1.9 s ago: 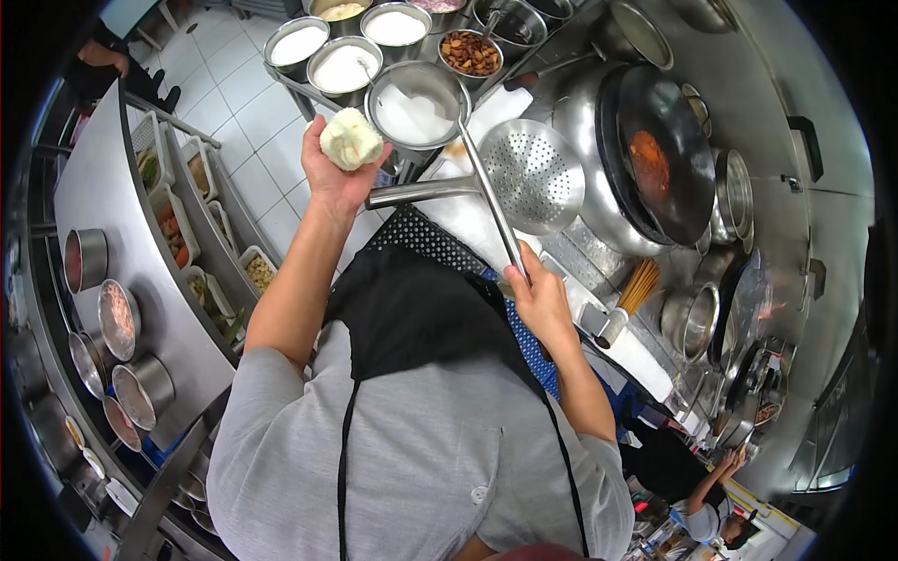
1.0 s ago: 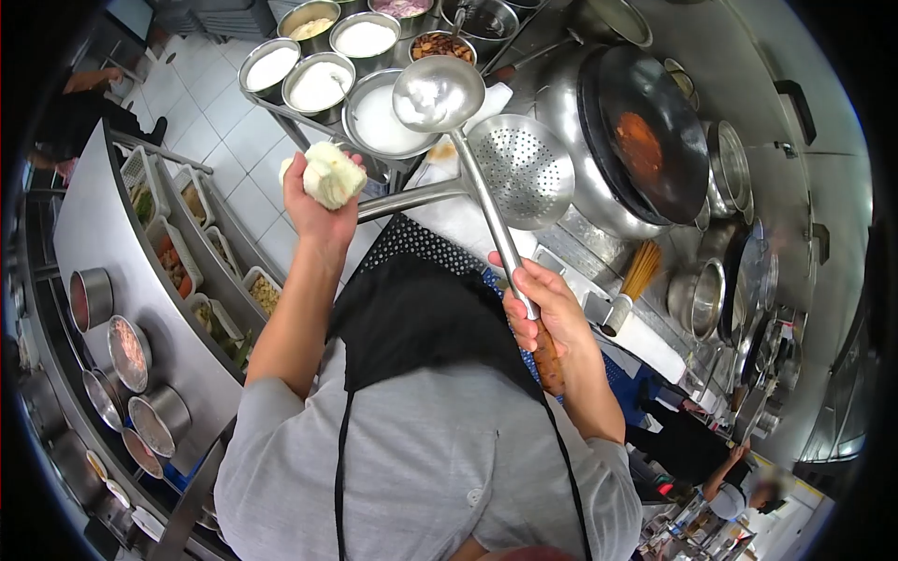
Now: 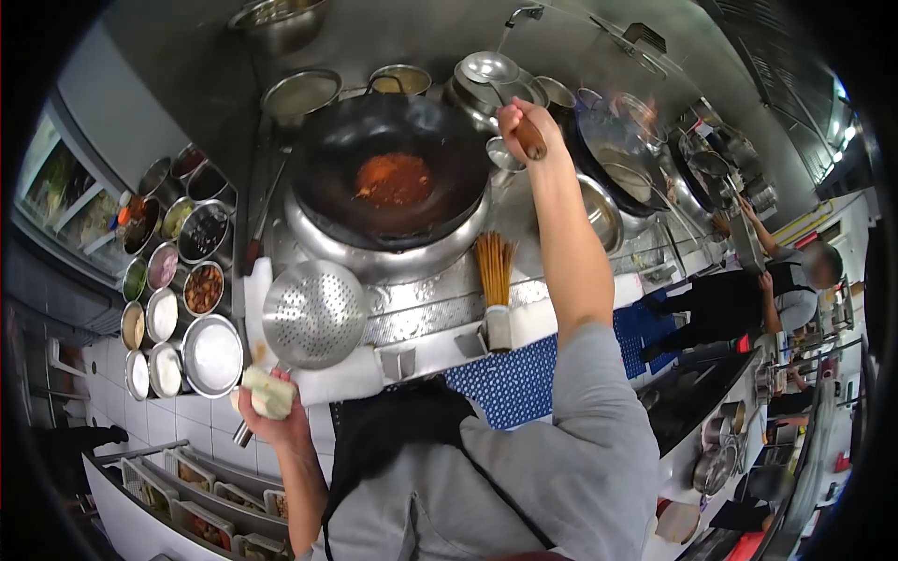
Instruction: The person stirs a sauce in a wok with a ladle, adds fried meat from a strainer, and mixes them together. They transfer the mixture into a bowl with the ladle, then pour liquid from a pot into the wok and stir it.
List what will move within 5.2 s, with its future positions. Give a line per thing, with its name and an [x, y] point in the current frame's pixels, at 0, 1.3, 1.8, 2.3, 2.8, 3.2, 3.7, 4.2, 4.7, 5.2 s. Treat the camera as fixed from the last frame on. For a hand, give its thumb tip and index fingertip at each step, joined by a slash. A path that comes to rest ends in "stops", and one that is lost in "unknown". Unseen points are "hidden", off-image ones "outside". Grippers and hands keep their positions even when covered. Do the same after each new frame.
steel ladle with wooden handle: [500, 95] [442, 196] [437, 209] [426, 212] [455, 188] [425, 200] [444, 198] [454, 194] [435, 196] [436, 199]
folded pale yellow cloth: [267, 393] [318, 330] [297, 350] [312, 342] [322, 342] [317, 346] [376, 271] [398, 244] [387, 242] [381, 261]
left hand: [239, 390]/[255, 370] [297, 316]/[320, 305] [278, 338]/[296, 324] [300, 331]/[318, 321] [310, 328]/[330, 320] [305, 333]/[323, 325] [357, 249]/[378, 253] [394, 224]/[400, 228] [388, 226]/[391, 228] [378, 238]/[387, 246]
right hand: [513, 98]/[507, 106] [470, 221]/[459, 228] [459, 249]/[459, 250] [450, 254]/[444, 242] [461, 232]/[466, 206] [443, 245]/[444, 219] [447, 240]/[444, 231] [459, 236]/[466, 212] [446, 226]/[447, 210] [447, 255]/[452, 224]

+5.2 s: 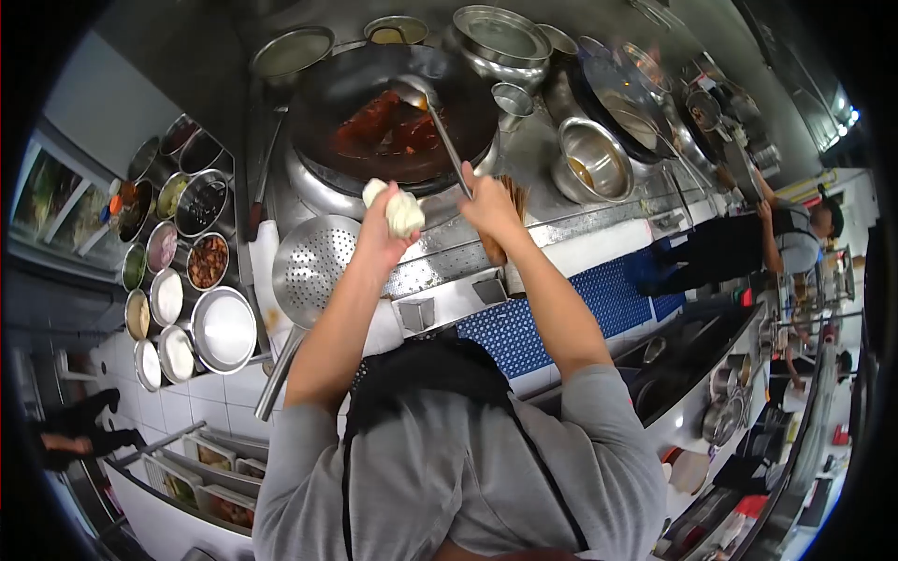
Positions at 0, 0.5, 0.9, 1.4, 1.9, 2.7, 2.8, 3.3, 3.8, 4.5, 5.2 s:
steel ladle with wooden handle: [448, 144] [447, 177] [453, 184] stops
folded pale yellow cloth: [397, 209] [450, 356] [559, 360] [643, 309] [677, 277] [654, 262] [658, 260] [644, 265] [631, 274] [624, 281] [616, 281]
wire mesh strainer: [634, 123] [634, 123] [634, 123] [634, 123] [634, 123] [632, 121] [631, 117] [659, 125] [686, 120] [649, 109] [630, 96]
left hand: [393, 185]/[402, 193] [451, 356]/[468, 355] [569, 337]/[570, 351] [654, 294]/[647, 305] [686, 281]/[682, 275] [661, 254]/[649, 250] [665, 252]/[653, 248] [654, 260]/[643, 253] [641, 268]/[629, 260] [633, 272]/[618, 264] [624, 271]/[612, 264]
right hand: [464, 200]/[468, 168] [519, 271]/[503, 267] [637, 348]/[639, 332] [645, 358]/[663, 338] [686, 285]/[677, 284] [691, 186]/[693, 171] [691, 183]/[689, 169] [720, 180]/[719, 177] [700, 167]/[700, 169] [677, 173]/[672, 168] [677, 164]/[670, 155]

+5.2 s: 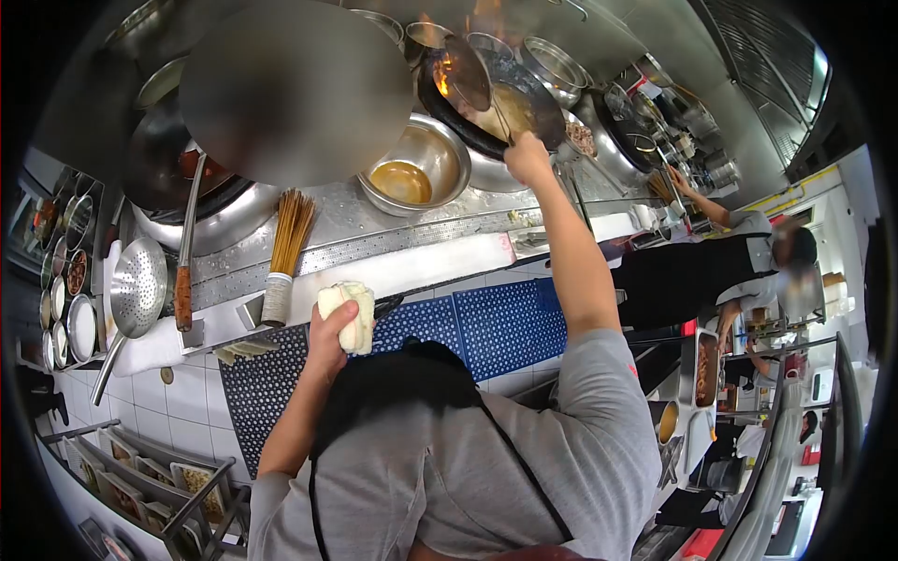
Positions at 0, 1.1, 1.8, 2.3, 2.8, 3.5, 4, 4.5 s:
wire mesh strainer: [469, 76] [510, 70] [498, 83] [493, 86] [507, 76] [504, 70] [487, 92] [529, 88]
left hand: [351, 302]/[357, 291] [361, 303]/[362, 294] [356, 307]/[357, 297] [351, 308]/[355, 299] [369, 308]/[371, 299] [365, 307]/[369, 298] stops
right hand: [519, 149]/[513, 139] [562, 144]/[561, 122] [551, 152]/[547, 135] [556, 161]/[549, 146] [551, 139]/[546, 133] [573, 145]/[565, 129] [575, 171]/[568, 156] [599, 165]/[597, 156]

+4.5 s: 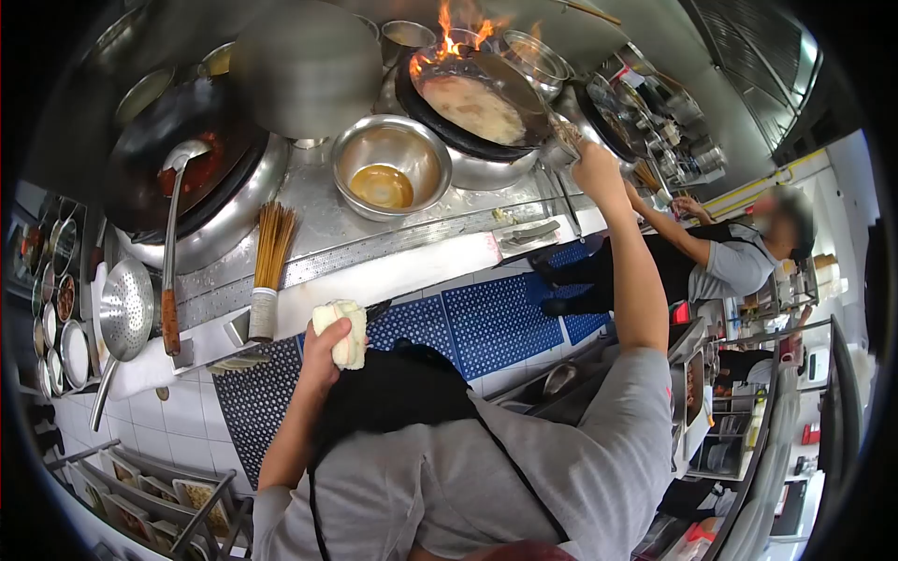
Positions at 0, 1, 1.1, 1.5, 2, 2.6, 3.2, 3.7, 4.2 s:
folded pale yellow cloth: [341, 332] [354, 335] [352, 335] [352, 334] [347, 336] [352, 334] [321, 376] [290, 420] [292, 391]
wire mesh strainer: [508, 84] [479, 82] [478, 71] [459, 76] [469, 80] [484, 71] [486, 82] [466, 75] [462, 99]
left hand: [345, 320]/[350, 309] [355, 319]/[355, 312] [354, 321]/[355, 313] [354, 320]/[358, 312] [349, 323]/[352, 316] [354, 320]/[358, 313] [333, 370]/[329, 372] [299, 419]/[294, 422] [301, 392]/[294, 390]
right hand: [583, 161]/[581, 152] [527, 171]/[523, 158] [532, 168]/[527, 155] [518, 165]/[514, 156] [523, 161]/[518, 147] [539, 146]/[537, 138] [553, 167]/[549, 150] [524, 153]/[519, 139] [554, 169]/[547, 154]

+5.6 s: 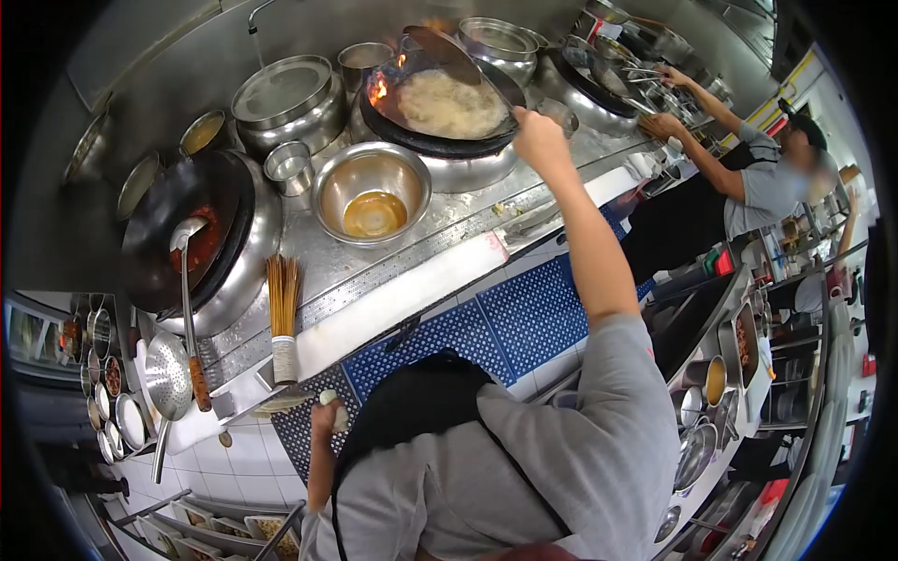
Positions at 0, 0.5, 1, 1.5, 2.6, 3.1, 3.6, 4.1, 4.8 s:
folded pale yellow cloth: [334, 408] [350, 388] [369, 365] [396, 368] [339, 455] [342, 415] [358, 438] [348, 420] [331, 434]
wire mesh strainer: [443, 56] [439, 110] [439, 110] [439, 110] [445, 92] [491, 62] [448, 74] [448, 68] [404, 13]
left hand: [342, 405]/[338, 407] [346, 414]/[341, 413] [382, 366]/[371, 370] [412, 371]/[388, 365] [342, 449]/[336, 452] [352, 412]/[344, 418] [364, 444]/[352, 440] [352, 419]/[344, 423] [338, 435]/[332, 437]
right hand: [524, 130]/[520, 118] [496, 189]/[503, 194] [532, 262]/[533, 249] [525, 263]/[524, 247] [519, 144]/[519, 136] [545, 118]/[539, 110] [516, 125]/[510, 123] [516, 143]/[510, 137] [462, 42]/[457, 45]

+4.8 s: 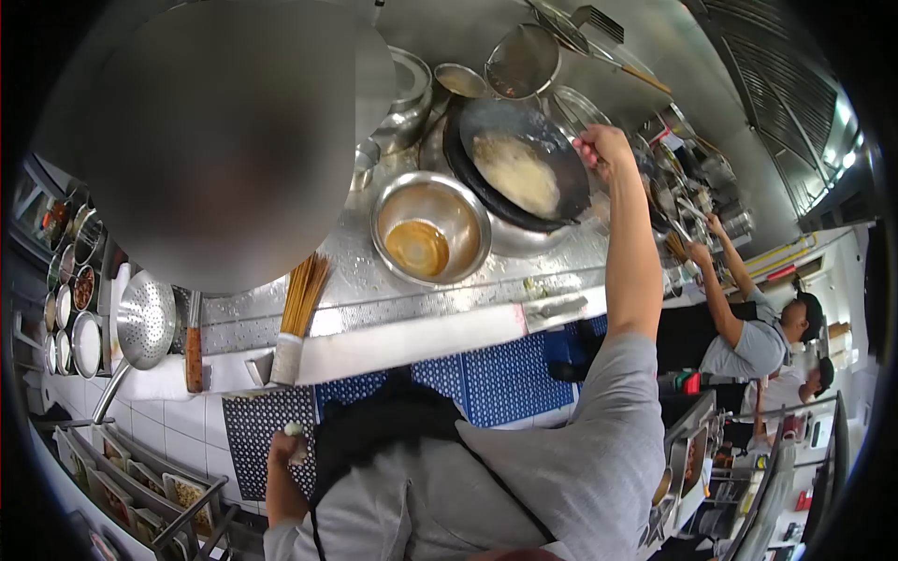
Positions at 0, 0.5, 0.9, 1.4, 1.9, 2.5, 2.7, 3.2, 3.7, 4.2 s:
folded pale yellow cloth: [296, 438] [323, 430] [357, 352] [369, 379] [371, 374] [379, 385] [381, 387] [373, 387] [380, 387] [389, 386]
wire mesh strainer: [523, 63] [445, 63] [490, 76] [588, 160] [533, 165] [527, 117] [510, 130] [517, 149] [534, 159] [543, 152]
left hand: [303, 440]/[295, 440] [331, 429]/[323, 426] [376, 365]/[371, 338] [361, 361]/[387, 370] [360, 357]/[385, 356] [371, 367]/[394, 370] [375, 368]/[398, 374] [367, 371]/[391, 373] [372, 371]/[394, 372] [382, 367]/[404, 373]
right hand: [586, 135]/[581, 136] [493, 89]/[499, 84] [570, 169]/[570, 157] [599, 237]/[600, 229] [558, 241]/[557, 237] [570, 231]/[562, 228] [553, 235]/[549, 216] [567, 252]/[565, 235] [586, 205]/[584, 195] [623, 236]/[616, 219]

